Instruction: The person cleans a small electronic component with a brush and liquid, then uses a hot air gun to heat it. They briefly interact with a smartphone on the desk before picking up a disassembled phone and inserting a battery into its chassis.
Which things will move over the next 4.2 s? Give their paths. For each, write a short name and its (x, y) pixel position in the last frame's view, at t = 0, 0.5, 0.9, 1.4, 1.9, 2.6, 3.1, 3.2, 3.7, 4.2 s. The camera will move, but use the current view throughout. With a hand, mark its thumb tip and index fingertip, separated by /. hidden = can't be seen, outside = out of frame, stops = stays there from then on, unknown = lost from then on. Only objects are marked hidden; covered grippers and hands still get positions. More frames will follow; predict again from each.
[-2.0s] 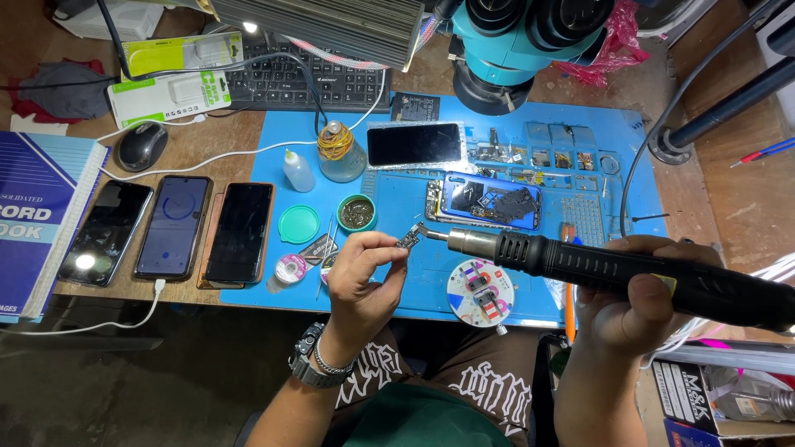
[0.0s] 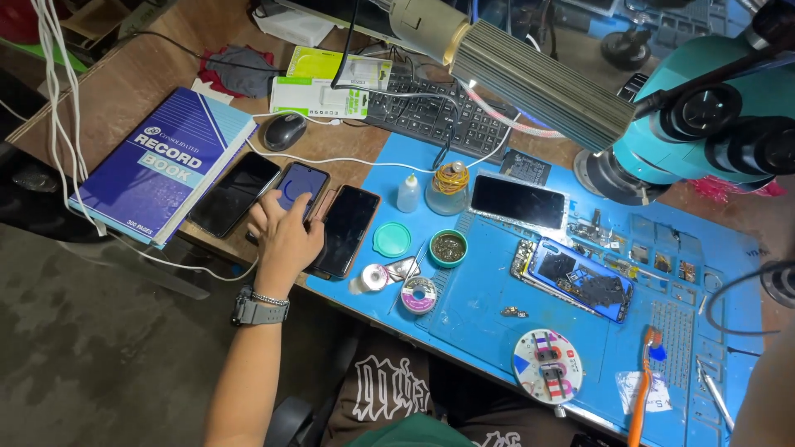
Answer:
left hand: (314, 223)/(307, 198) (304, 229)/(274, 196) (303, 243)/(263, 211) (318, 215)/(298, 178) (318, 211)/(299, 175) (321, 207)/(296, 168) stops

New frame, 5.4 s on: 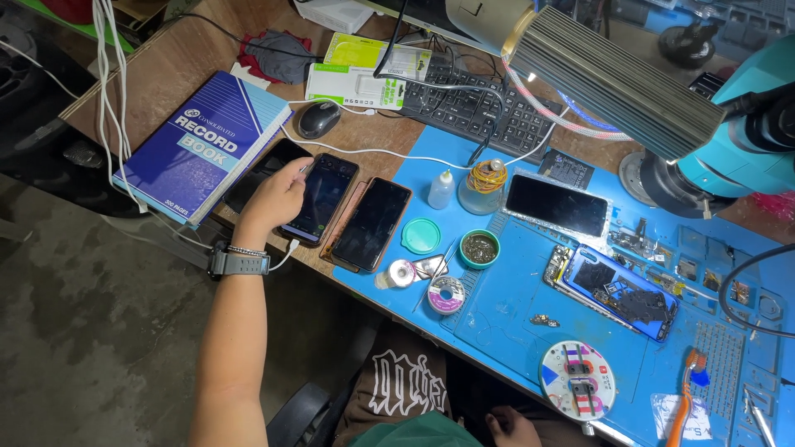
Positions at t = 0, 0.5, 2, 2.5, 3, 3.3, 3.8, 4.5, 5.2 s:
left hand: (295, 180)/(311, 160) (294, 185)/(321, 156) (293, 188)/(301, 166) (293, 201)/(293, 178) (293, 202)/(293, 178) (285, 202)/(292, 179) (286, 211)/(306, 190) (284, 209)/(305, 186) (287, 205)/(306, 182)

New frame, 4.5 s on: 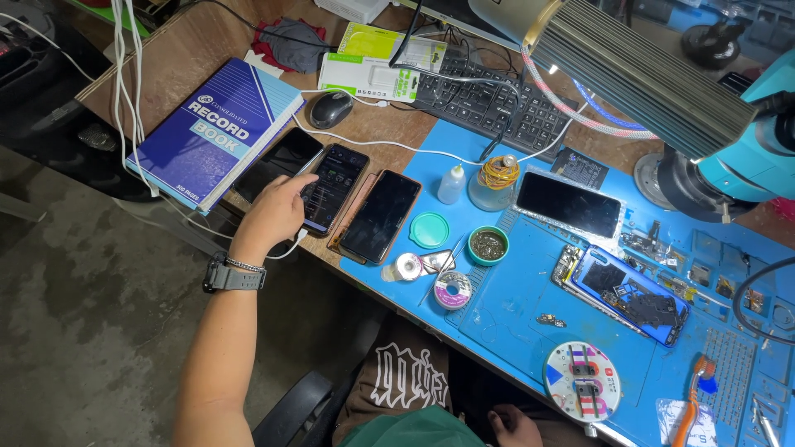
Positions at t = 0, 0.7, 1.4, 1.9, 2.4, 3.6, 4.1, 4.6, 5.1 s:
left hand: (294, 198)/(315, 176) (297, 194)/(317, 172) (319, 176)/(347, 160) (315, 173)/(343, 157) (278, 177)/(304, 158) (317, 242)/(299, 200) (326, 240)/(305, 205) (326, 240)/(311, 213) (324, 239)/(312, 209)

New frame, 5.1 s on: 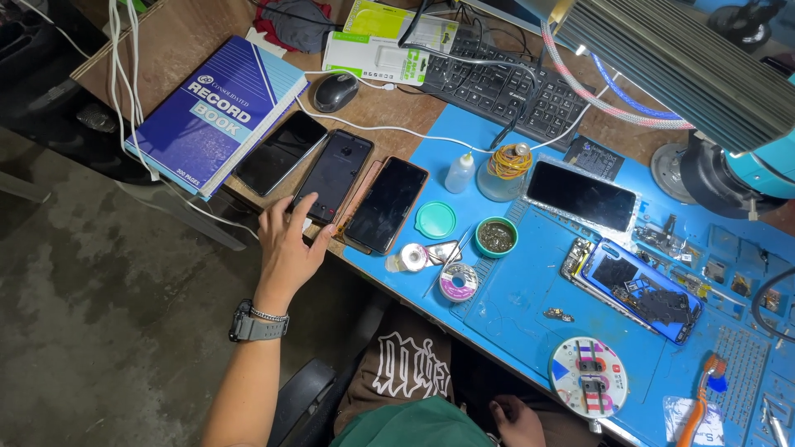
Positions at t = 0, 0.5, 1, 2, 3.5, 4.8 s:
small circuit board: (558, 315) (558, 315) (558, 315) (558, 315) hidden (620, 386)
round white circuit board holder: (589, 376) (589, 376) (589, 376) (589, 376) (569, 369) (588, 359)
blue phone back cover with black parts: (641, 291) (641, 291) (641, 291) (641, 291) (641, 291) (654, 300)
left hand: (328, 228)/(316, 198) (330, 229)/(298, 194) (331, 228)/(299, 196) (332, 228)/(298, 195) (557, 317)/(557, 313) (623, 317)/(664, 276)
right hand: (492, 403)/(493, 401) (492, 403)/(494, 401) (493, 403)/(495, 402) (494, 403)/(495, 403) (574, 417)/(587, 427) (669, 407)/(668, 404)

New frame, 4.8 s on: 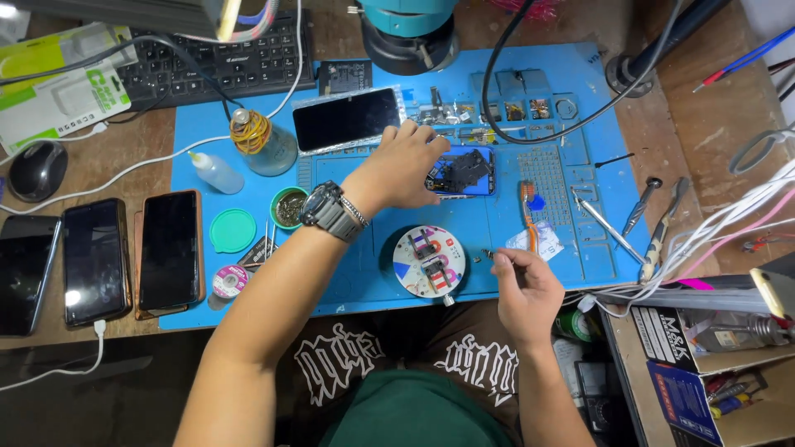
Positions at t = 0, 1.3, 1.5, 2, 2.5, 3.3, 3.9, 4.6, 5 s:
round white circuit board holder: (429, 261) (427, 257) (430, 256) (536, 162) stops
blue phone back cover with black parts: (457, 171) (395, 186) (389, 192) (388, 220) (439, 267) (537, 287) (486, 208) (411, 180) (411, 180)
open phone chassis: (445, 181) (445, 181) (445, 181) (445, 181) (445, 181) (430, 178) (418, 262) (416, 263) (416, 253)
white phone battery with yellow edges: hidden hidden (411, 172) (411, 172) (411, 172) (427, 178) (411, 261) (402, 262) (422, 278)
left hand: (436, 205)/(444, 148) (379, 224)/(384, 159) (369, 231)/(373, 166) (368, 258)/(375, 191) (412, 301)/(423, 237) (428, 208)/(416, 169) (408, 292)/(409, 234) (389, 291)/(383, 238) (404, 310)/(401, 250)
right hand: (503, 254)/(501, 252) (406, 287)/(456, 224) (410, 287)/(458, 231) (503, 181)/(568, 158) (482, 268)/(474, 276) (597, 309)/(594, 328) (543, 221)/(544, 234) (500, 210)/(495, 207) (462, 278)/(451, 272)

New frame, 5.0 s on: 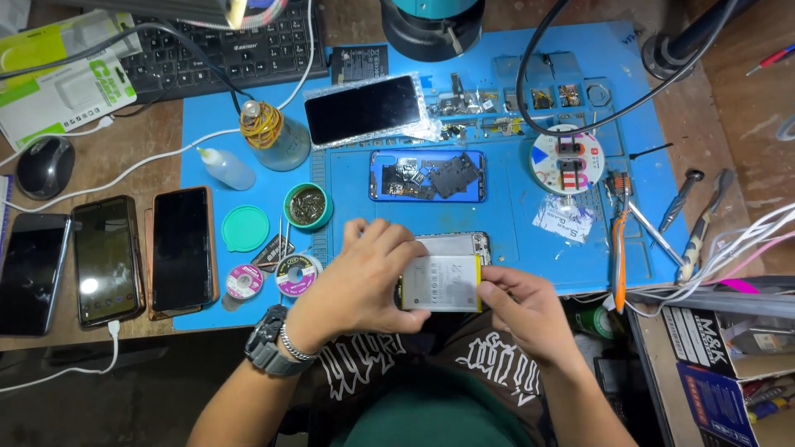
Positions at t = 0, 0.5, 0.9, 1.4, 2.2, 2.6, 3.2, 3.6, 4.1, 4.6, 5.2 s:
small circuit board: hidden hidden hidden (498, 262) (488, 270) (491, 255) (485, 256) (484, 256) stops
white phone battery with yellow edges: (441, 283) (536, 218) (530, 213) stops
left hand: (423, 318)/(419, 254) (407, 305)/(412, 244) (407, 299)/(413, 255) (457, 314)/(460, 281) (485, 282)/(478, 274) (476, 278)/(472, 260) (470, 276)/(480, 256) (472, 278)/(481, 255) (473, 278)/(481, 257) (474, 278)/(471, 252) (469, 277)/(476, 259)
right hand: (483, 283)/(471, 275) (559, 227)/(553, 228) (569, 280)/(564, 245) (510, 270)/(534, 226) (501, 269)/(517, 247) (504, 256)/(502, 239) (493, 251)/(490, 244) (494, 248)/(486, 237) stops

